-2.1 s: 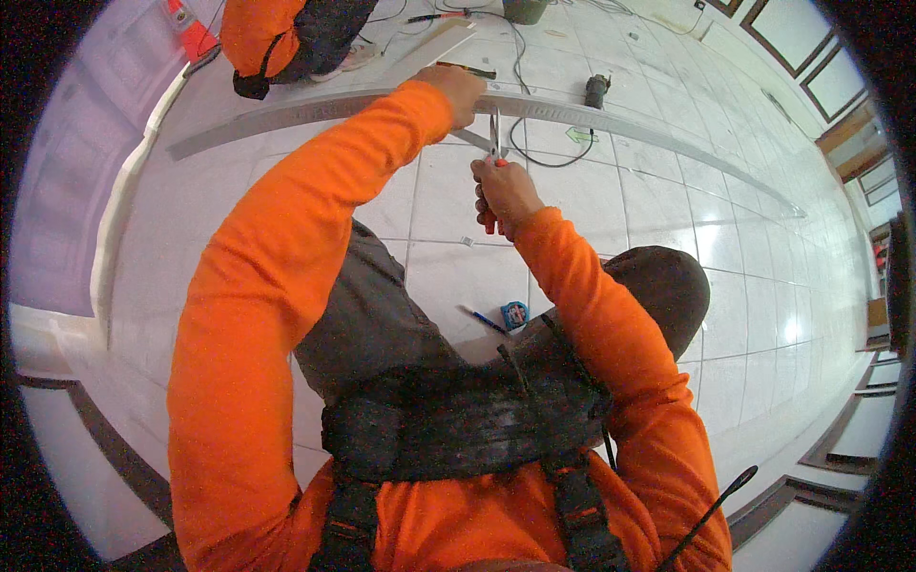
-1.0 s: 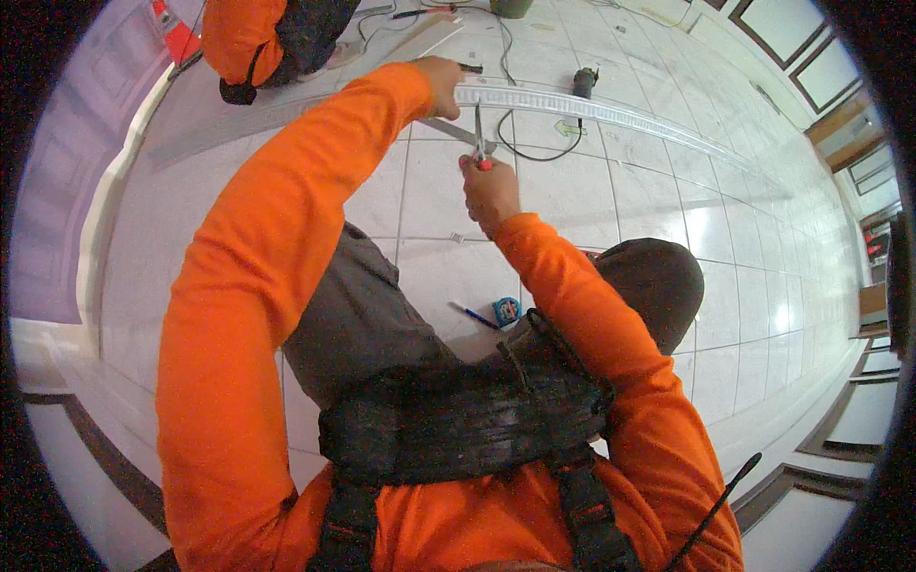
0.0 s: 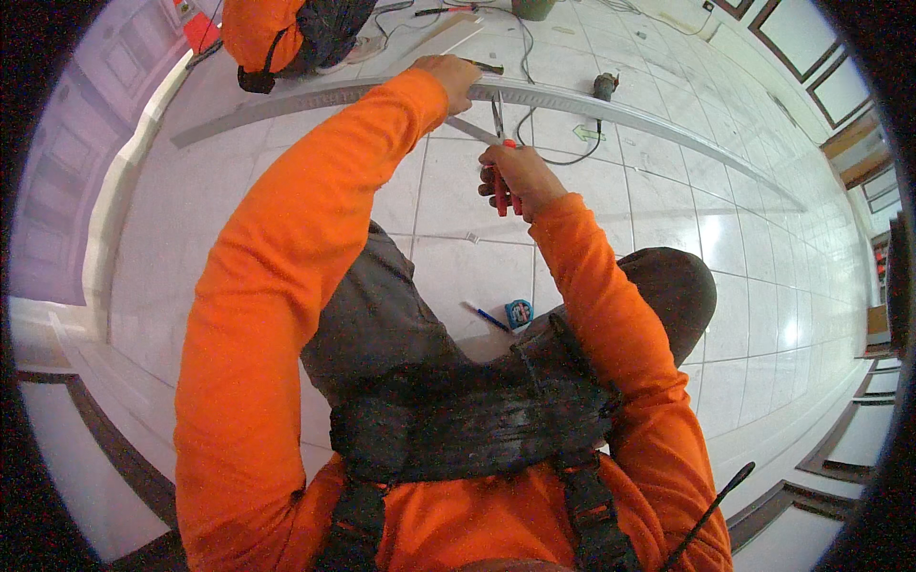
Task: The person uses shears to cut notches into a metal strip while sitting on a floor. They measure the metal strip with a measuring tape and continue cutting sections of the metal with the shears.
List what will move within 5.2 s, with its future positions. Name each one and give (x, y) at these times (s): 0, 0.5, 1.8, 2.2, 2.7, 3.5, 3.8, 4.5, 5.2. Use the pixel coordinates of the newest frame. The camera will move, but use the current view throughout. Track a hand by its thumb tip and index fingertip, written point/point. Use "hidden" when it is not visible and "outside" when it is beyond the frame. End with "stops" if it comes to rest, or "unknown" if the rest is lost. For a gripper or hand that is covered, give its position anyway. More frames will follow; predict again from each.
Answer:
red-handled metal shears: (502, 143) (501, 139) (505, 145) (502, 143) (505, 143) (508, 145) (505, 145) (486, 156) (499, 142)
left hand: (461, 101)/(464, 85) (467, 99)/(471, 81) (469, 102)/(471, 86) (469, 105)/(472, 90) (473, 101)/(477, 88) (483, 103)/(478, 89) (468, 96)/(466, 87) (457, 106)/(455, 87) (461, 95)/(460, 67)
right hand: (484, 158)/(486, 167) (482, 147)/(491, 156) (489, 151)/(492, 164) (486, 143)/(486, 157) (482, 152)/(490, 168) (477, 172)/(484, 177) (482, 155)/(494, 172) (463, 172)/(468, 185) (481, 162)/(486, 172)

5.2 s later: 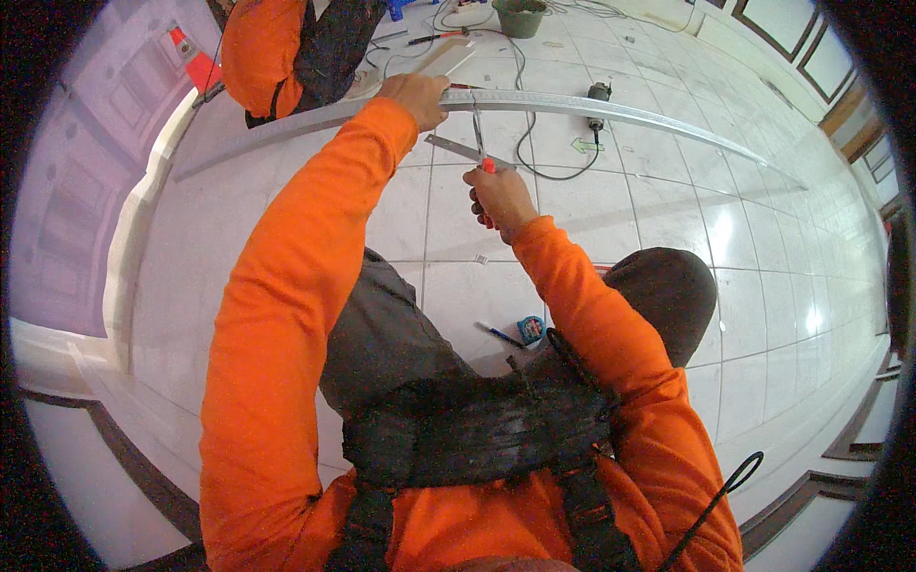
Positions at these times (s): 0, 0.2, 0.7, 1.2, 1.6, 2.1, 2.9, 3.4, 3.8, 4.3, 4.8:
red-handled metal shears: (484, 159) (483, 157) (491, 153) (485, 169) (464, 172) (462, 146) (450, 151) (437, 149) (424, 150) (422, 146) (436, 155)
silver metal channel strip: (472, 100) (471, 101) (473, 98) (468, 117) (455, 74) (445, 94) (429, 98) (418, 99) (403, 101) (396, 96) (381, 84)
left hand: (444, 116)/(441, 90) (442, 116)/(440, 95) (452, 104)/(448, 88) (451, 149)/(438, 134) (441, 93)/(429, 70) (424, 117)/(422, 93) (406, 112)/(406, 98) (399, 112)/(392, 93) (361, 120)/(353, 107) (356, 106)/(343, 96) (365, 103)/(352, 77)
right hand: (468, 179)/(474, 189) (469, 177)/(476, 187) (475, 162)/(481, 181) (474, 167)/(482, 184) (454, 191)/(464, 199) (443, 162)/(446, 175) (430, 160)/(442, 179) (417, 155)/(427, 167) (404, 155)/(421, 154) (399, 146)/(416, 149) (414, 172)/(427, 180)

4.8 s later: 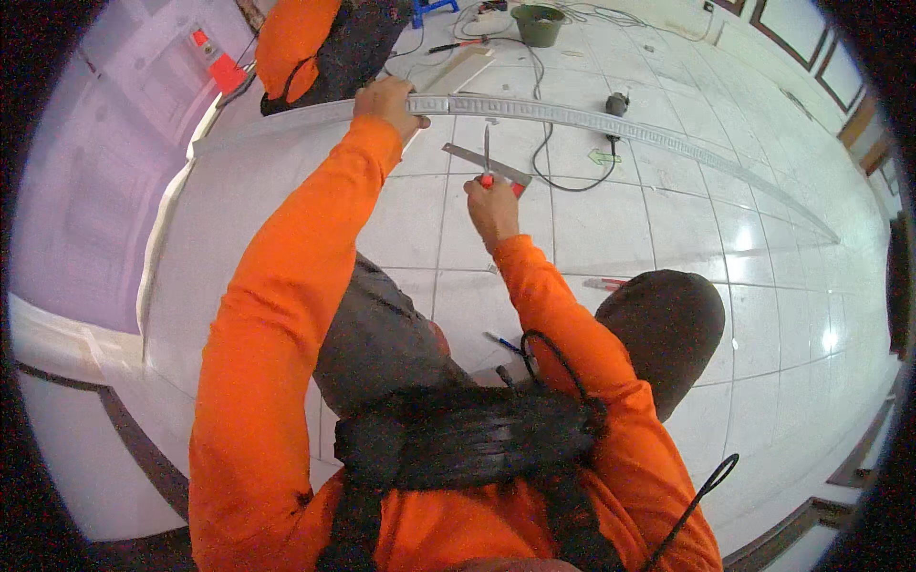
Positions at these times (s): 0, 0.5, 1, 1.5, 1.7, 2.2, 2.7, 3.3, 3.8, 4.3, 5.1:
red-handled metal shears: (487, 172) (499, 177) (508, 175) (519, 181) (497, 182) (498, 205) (500, 197) (507, 186) (520, 190) (549, 98) (542, 130)
silver metal channel strip: (441, 104) (477, 125) (486, 131) (500, 139) (474, 139) (396, 117) (384, 109) (384, 110) (372, 118) (462, 43) (451, 92)
long silver metal channel offcut: hidden hidden hidden hidden hidden (631, 179) (625, 179) (624, 186) (654, 265) stops
left hand: (426, 121)/(414, 96) (453, 129)/(451, 114) (462, 130)/(461, 124) (472, 130)/(468, 125) (449, 140)/(445, 131) (467, 134)/(465, 132) (465, 140)/(465, 134) (473, 144)/(472, 138) (465, 129)/(467, 118) (490, 76)/(453, 44) (353, 19)/(368, 38)
right hand: (468, 186)/(477, 193) (485, 188)/(489, 199) (495, 183)/(498, 194) (504, 188)/(508, 205) (483, 191)/(487, 209) (480, 208)/(481, 217) (483, 203)/(480, 211) (489, 194)/(493, 204) (495, 191)/(500, 203) (526, 104)/(524, 113) (525, 159)/(541, 137)

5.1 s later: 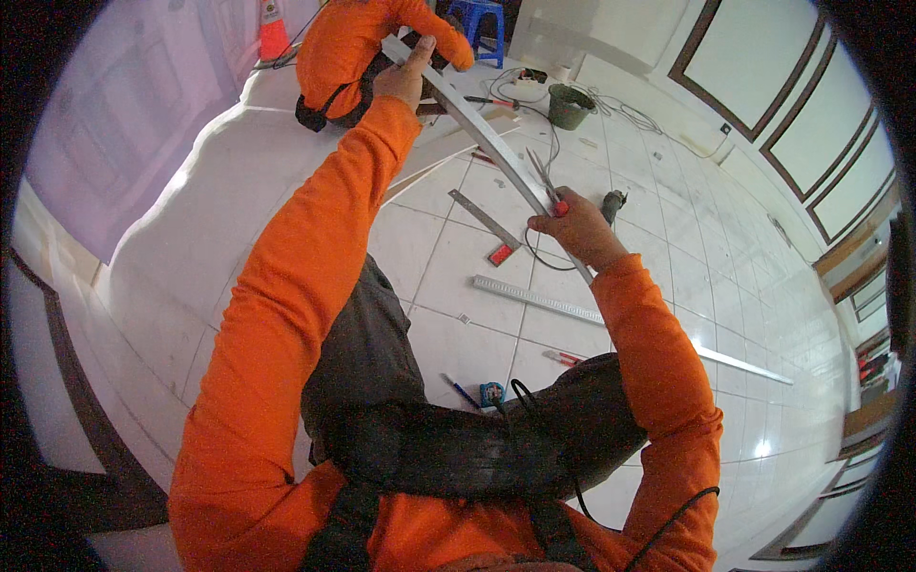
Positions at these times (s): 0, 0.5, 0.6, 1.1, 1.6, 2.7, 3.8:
red-handled metal shears: (554, 200) (562, 170) (577, 180) (508, 228) (504, 223) (493, 220) (497, 215)
silver metal channel strip: (487, 140) (518, 164) (492, 141) (389, 91) (415, 93) (436, 98) (432, 90)
left hand: (429, 42)/(432, 65) (532, 102)/(533, 121) (486, 69)/(500, 90) (344, 51)/(371, 54) (367, 44)/(395, 48) (391, 17)/(421, 44) (374, 9)/(415, 31)
right hand: (532, 221)/(550, 207) (544, 171)/(537, 181) (560, 179)/(547, 186) (489, 246)/(495, 243) (486, 228)/(493, 251) (475, 227)/(472, 243) (471, 217)/(486, 246)

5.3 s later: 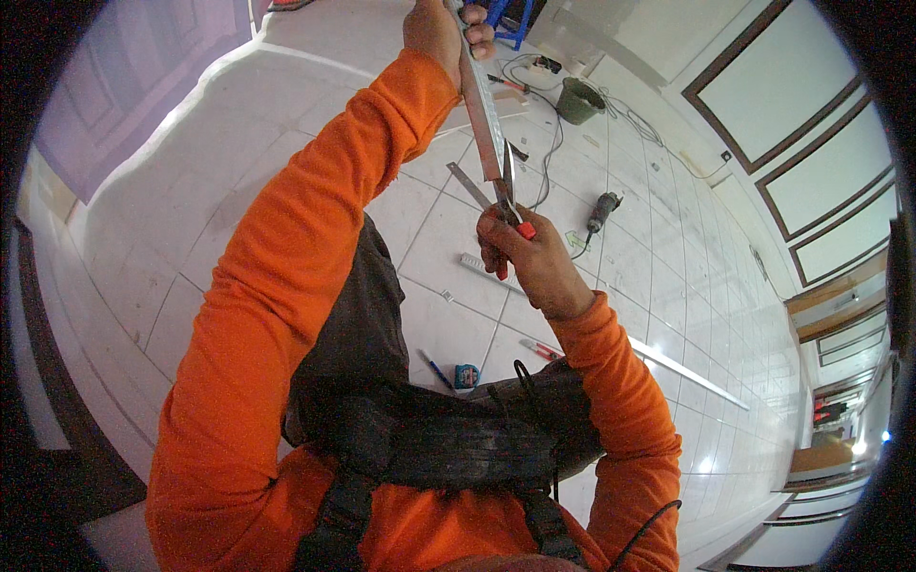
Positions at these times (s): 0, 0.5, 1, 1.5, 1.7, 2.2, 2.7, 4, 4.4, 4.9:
silver metal channel strip: (474, 74) (452, 8) (456, 6) (456, 5) (453, 1) (444, 4) (455, 10) (462, 4) stops
left hand: outside outside/(460, 6) outside/(464, 6) outside/(470, 9) outside/(466, 11) outside/(458, 10) outside/(461, 12) outside/(469, 19) stops
right hand: (487, 219)/(487, 233) (488, 228)/(486, 226) (486, 232)/(488, 238) (480, 235)/(486, 238) (478, 237)/(483, 233) (504, 248)/(511, 233) (503, 250)/(513, 232) (499, 257)/(510, 239) stops

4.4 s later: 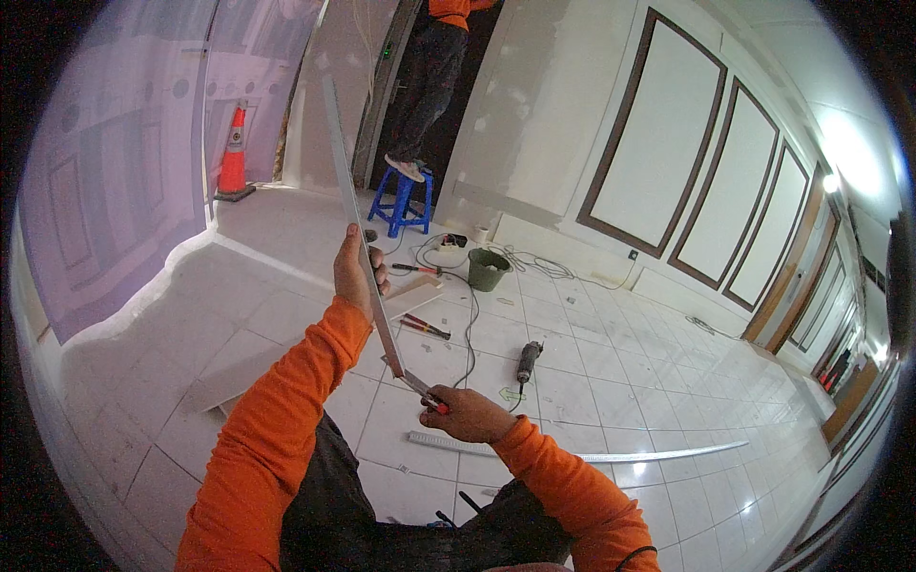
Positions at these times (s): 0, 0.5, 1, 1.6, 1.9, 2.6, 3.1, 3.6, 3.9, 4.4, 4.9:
red-handled metal shears: (429, 399) (429, 400) (430, 402) (428, 404) (427, 404) (426, 402) (426, 404) (427, 406) (427, 409) (425, 417) (425, 426)
right hand: (424, 419)/(433, 406) (424, 421)/(433, 406) (423, 423)/(431, 405) (422, 422)/(431, 405) (421, 424)/(427, 407) (421, 420)/(432, 408) (422, 425)/(432, 408) (425, 425)/(433, 409) (425, 427)/(431, 408) (425, 436)/(430, 417) (428, 448)/(439, 433)

